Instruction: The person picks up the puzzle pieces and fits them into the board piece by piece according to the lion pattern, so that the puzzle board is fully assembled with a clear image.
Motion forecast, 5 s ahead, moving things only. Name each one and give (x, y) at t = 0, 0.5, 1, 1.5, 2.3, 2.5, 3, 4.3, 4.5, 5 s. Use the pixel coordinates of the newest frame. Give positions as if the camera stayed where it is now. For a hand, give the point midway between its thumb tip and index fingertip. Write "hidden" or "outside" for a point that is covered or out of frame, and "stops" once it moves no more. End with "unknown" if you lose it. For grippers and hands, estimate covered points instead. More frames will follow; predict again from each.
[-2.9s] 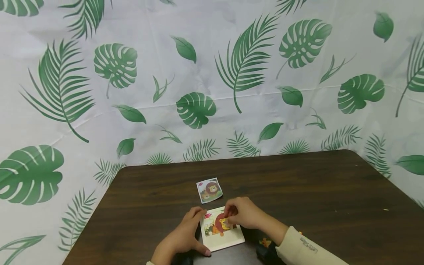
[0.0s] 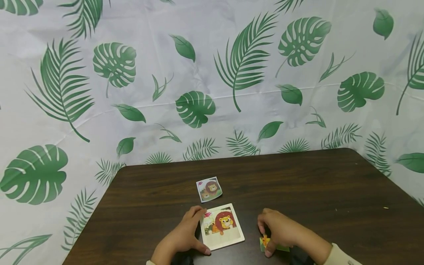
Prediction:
orange and green corner puzzle piece: (265, 244) (262, 231) (257, 229) (245, 226) (229, 224) (224, 226) (216, 231) (211, 237) stops
right hand: (267, 244) (262, 230) (256, 226) (244, 222) (228, 222) (223, 224) (216, 226) (213, 233) stops

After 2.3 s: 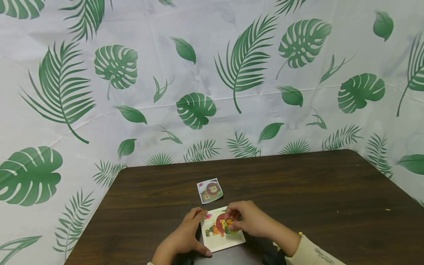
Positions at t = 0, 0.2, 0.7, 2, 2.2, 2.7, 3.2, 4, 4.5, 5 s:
orange and green corner puzzle piece: (230, 226) (225, 228) (217, 233) (212, 239) stops
right hand: (229, 224) (223, 225) (217, 227) (214, 234) (215, 235) (214, 237) (215, 238) (215, 233) (215, 238) (238, 224)

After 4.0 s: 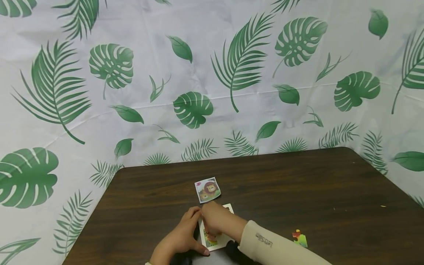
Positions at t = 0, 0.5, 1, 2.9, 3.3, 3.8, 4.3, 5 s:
green and orange edge puzzle piece with pale tab: (282, 240) (282, 240) (282, 240) (280, 243) (278, 244) (274, 246) (273, 246) (266, 244)
right hand: (213, 232) (213, 237) (235, 223) (282, 245) (282, 246) (279, 244) (277, 245) (273, 242)

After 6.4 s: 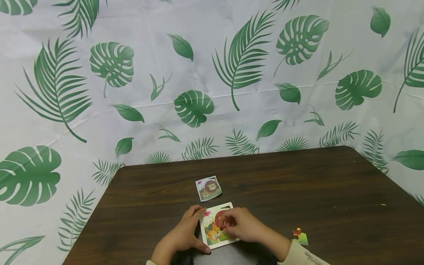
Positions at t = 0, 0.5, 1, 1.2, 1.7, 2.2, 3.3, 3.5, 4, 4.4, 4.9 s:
right hand: (224, 230) (225, 231) (225, 231) (225, 232) (224, 232) (224, 233) (235, 223) (248, 217) (269, 215) (280, 214) (289, 219)

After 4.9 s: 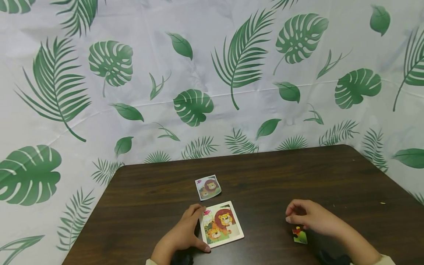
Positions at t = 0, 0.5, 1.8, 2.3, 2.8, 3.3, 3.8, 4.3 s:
red and green corner puzzle piece: (300, 236) (299, 235) (298, 233) (290, 227) (284, 225) (269, 221) (256, 219) (246, 219)
right hand: (288, 217) (300, 232) (299, 232) (292, 225) (284, 221) (269, 216) (255, 213) (244, 215)

